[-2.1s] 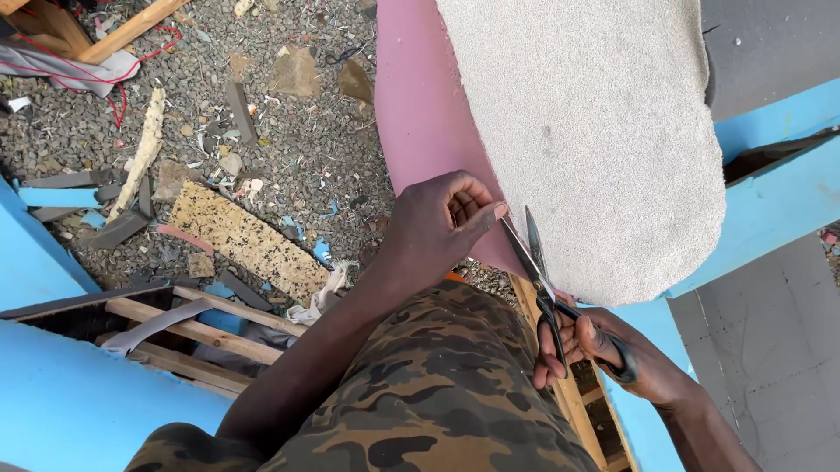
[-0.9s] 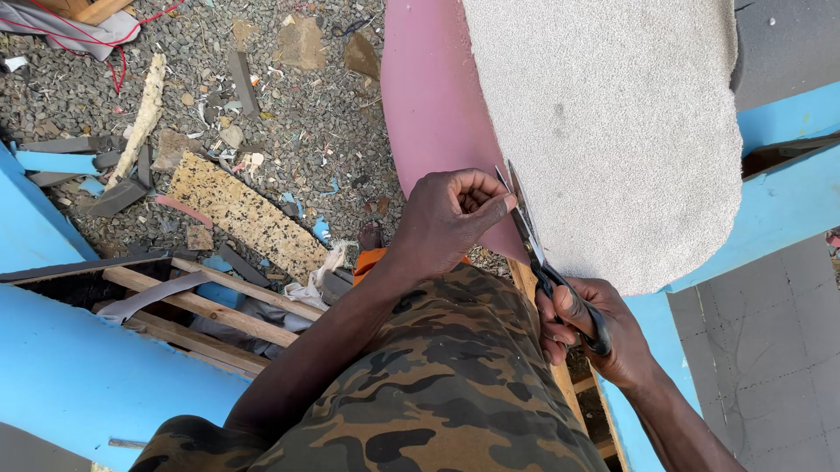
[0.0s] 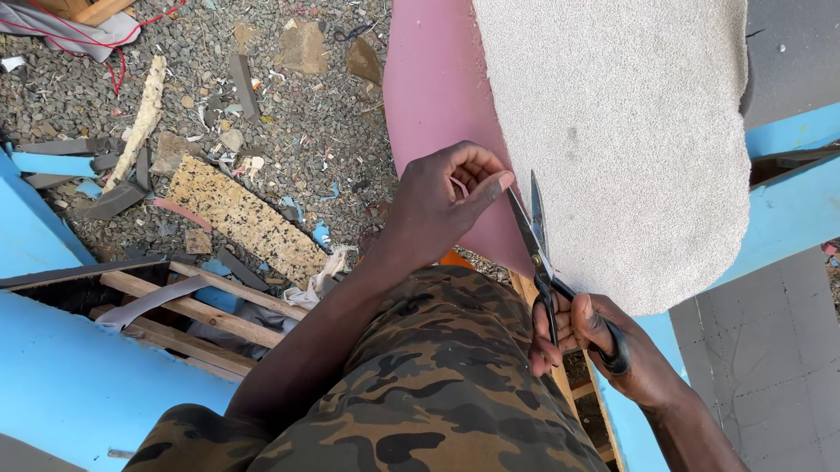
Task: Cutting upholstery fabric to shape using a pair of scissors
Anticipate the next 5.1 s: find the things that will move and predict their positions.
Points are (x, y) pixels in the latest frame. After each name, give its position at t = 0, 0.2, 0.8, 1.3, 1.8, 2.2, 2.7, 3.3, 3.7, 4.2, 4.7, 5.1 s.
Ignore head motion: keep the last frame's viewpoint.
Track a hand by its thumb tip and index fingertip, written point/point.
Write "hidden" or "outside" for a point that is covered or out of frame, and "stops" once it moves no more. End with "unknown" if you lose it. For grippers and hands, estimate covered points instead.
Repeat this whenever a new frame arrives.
black-handled scissors: (542, 271) (541, 261) (543, 250) (541, 241) (541, 235) (543, 232) (536, 226) (520, 225) (525, 224) (538, 203) (526, 182) (528, 185)
off-white upholstery fabric panel: (619, 138) (619, 134) (619, 127) (618, 122) (618, 119) (615, 114) (608, 108) (601, 83) (601, 83) (620, 54) (613, 43) (610, 42)
left hand: (507, 177)/(503, 178) (520, 183)/(512, 188) (519, 180)/(509, 191) (514, 182)/(508, 190) (512, 184)/(508, 191) (509, 184)/(501, 191) (499, 183)/(495, 191) (421, 177)/(420, 145) (443, 99)/(446, 103) (500, 100)/(490, 116) (502, 94)/(493, 114) (492, 88)/(488, 103)
right hand: (581, 302)/(529, 333) (577, 294)/(534, 328) (577, 275)/(546, 318) (563, 270)/(561, 312) (557, 263)/(558, 306) (558, 258)/(551, 300) (551, 252)/(551, 296) (531, 253)/(522, 297) (546, 253)/(511, 296) (583, 206)/(533, 273) (556, 187)/(523, 254) (556, 189)/(522, 256)

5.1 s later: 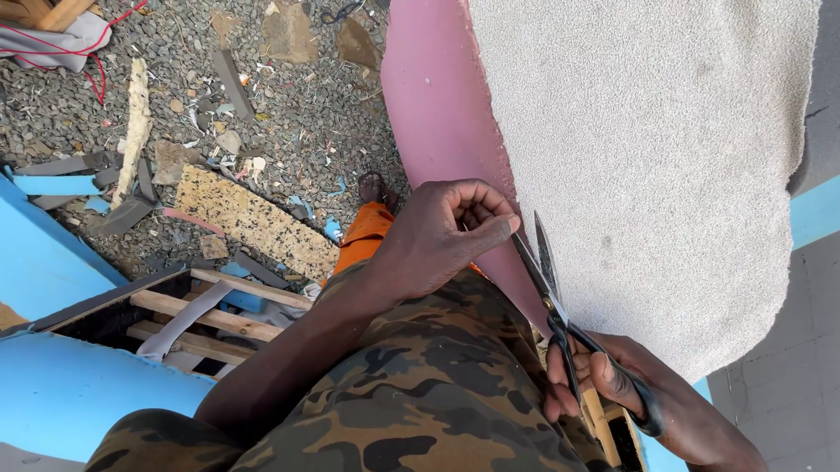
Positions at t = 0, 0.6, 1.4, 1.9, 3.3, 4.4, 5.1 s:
black-handled scissors: (556, 315) (542, 275) (541, 264) (541, 260) (527, 186) (518, 179) (750, 269)
off-white upholstery fabric panel: (647, 184) (646, 175) (644, 172) (643, 166) (641, 137) (613, 140) (613, 140)
left hand: (518, 224)/(512, 229) (518, 201)/(510, 211) (514, 201)/(506, 212) (505, 203)/(501, 210) (495, 122)/(497, 137) (448, 123)/(444, 144) (661, 242)/(713, 156)
right hand: (589, 341)/(552, 384) (568, 308)/(535, 346) (559, 299)/(546, 340) (542, 297)/(559, 342) (544, 211)/(556, 274) (525, 228)/(543, 276) (665, 278)/(732, 296)

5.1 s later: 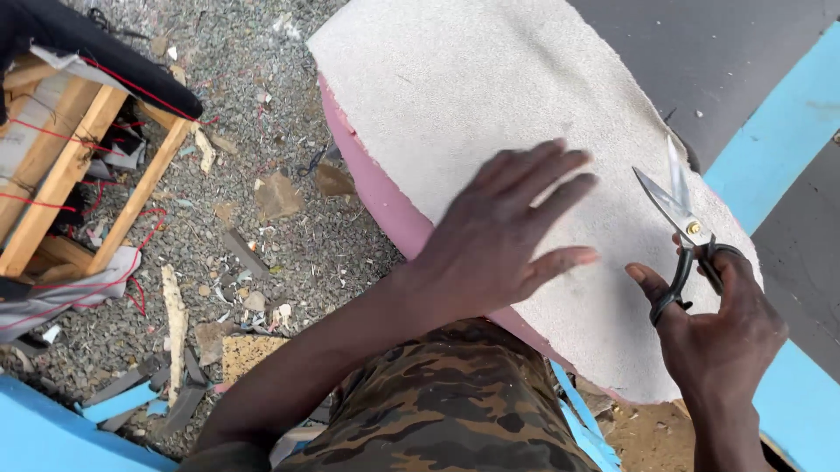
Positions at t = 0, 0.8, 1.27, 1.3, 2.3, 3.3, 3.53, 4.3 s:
black-handled scissors: (693, 232) outside (788, 336) (786, 336) (678, 416) (625, 406) (640, 408) (662, 398)
left hand: (583, 249)/(582, 176) (517, 116)/(505, 41) (706, 339)/(724, 254) (717, 352)/(737, 273) (721, 395)/(774, 353) (683, 389)/(754, 354) (691, 395)/(759, 357) (701, 397)/(756, 355)
right hand: (634, 267)/(695, 259) (795, 327)/(815, 332) (747, 344)/(748, 350) (746, 344)/(747, 349) (667, 442)/(631, 420) (590, 406)/(580, 436) (607, 412)/(592, 431) (630, 411)/(624, 438)

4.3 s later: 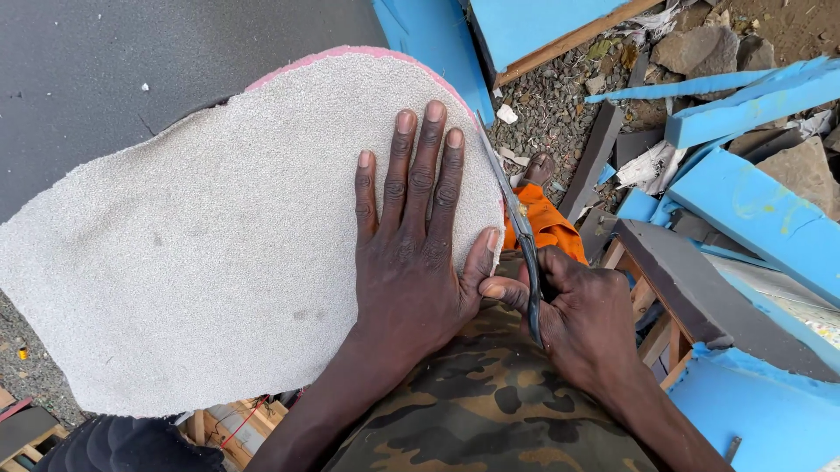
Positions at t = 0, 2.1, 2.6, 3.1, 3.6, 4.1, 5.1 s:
black-handled scissors: (520, 220) hidden hidden (285, 254) (159, 453) (141, 435) (149, 421)
off-white upholstery fabric panel: (249, 249) (261, 237) (155, 331) (91, 394) (68, 432) (60, 385) (64, 362)
left hand: (493, 225)/(457, 138) (72, 360)/(40, 340) (67, 399)/(64, 361) (103, 418)/(130, 391) (96, 430)/(114, 419) (97, 427)/(121, 416) (104, 423)/(119, 420)

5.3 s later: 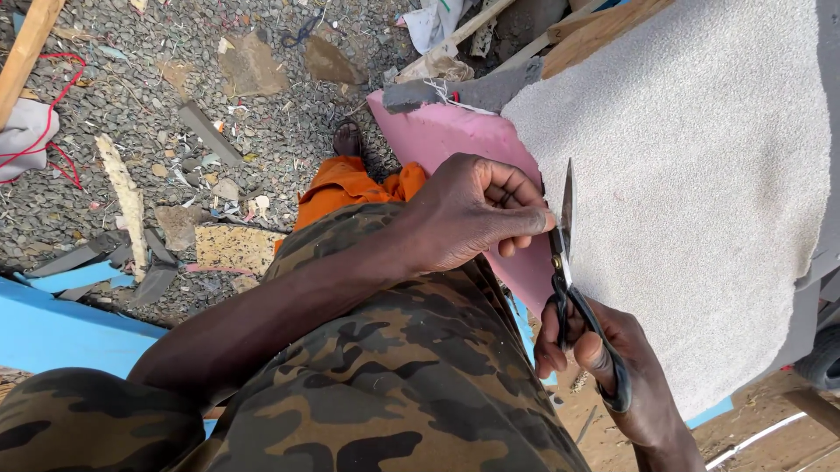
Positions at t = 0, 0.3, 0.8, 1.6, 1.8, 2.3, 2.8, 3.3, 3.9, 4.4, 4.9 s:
black-handled scissors: (560, 273) (558, 265) (561, 248) (561, 226) (558, 219) (565, 217) (564, 198) (568, 168) (575, 142) (568, 124) (569, 110)
off-white upholstery fabric panel: (689, 190) (684, 184) (681, 168) (672, 141) (662, 135) (660, 120) (662, 107) (664, 94) (649, 75) (645, 69) (641, 76)
thin off-white fabric strip: hidden hidden hidden hidden hidden hidden hidden (542, 119) (533, 109) (531, 115) (524, 109)
left hand: (554, 223)/(546, 230) (551, 217)/(539, 225) (543, 212)/(531, 220) (523, 211)/(516, 216) (525, 161)/(517, 167) (538, 143)/(521, 167) (543, 145)/(530, 161) (545, 151)/(534, 166) (535, 143)/(515, 164) (530, 159)/(504, 181) (527, 159)/(519, 179)
right hand: (585, 339)/(546, 350) (560, 328)/(550, 346) (570, 311)/(555, 326) (576, 274)/(566, 316) (583, 269)/(553, 308) (575, 270)/(578, 312) (580, 247)/(581, 300) (616, 196)/(556, 262) (602, 184)/(614, 252) (610, 137)/(585, 236) (600, 138)/(624, 213)

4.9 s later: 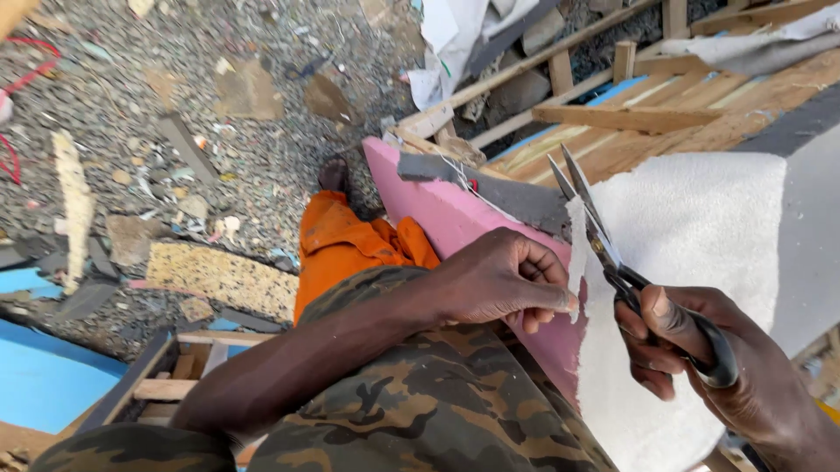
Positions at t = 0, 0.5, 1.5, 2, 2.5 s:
black-handled scissors: (606, 256) (635, 224) outside outside hidden
off-white upholstery fabric panel: (682, 262) (745, 330) (675, 403) (661, 392) (693, 399)
thin off-white fabric strip: (576, 256) (534, 277) hidden hidden hidden
left hand: (577, 300)/(565, 312) (536, 297)/(521, 298) (702, 326)/(771, 275) (687, 320)/(709, 226) (683, 448)/(726, 410)
right hand: (636, 291)/(646, 351) (635, 280)/(637, 337) outside (678, 469)/(672, 469) unknown

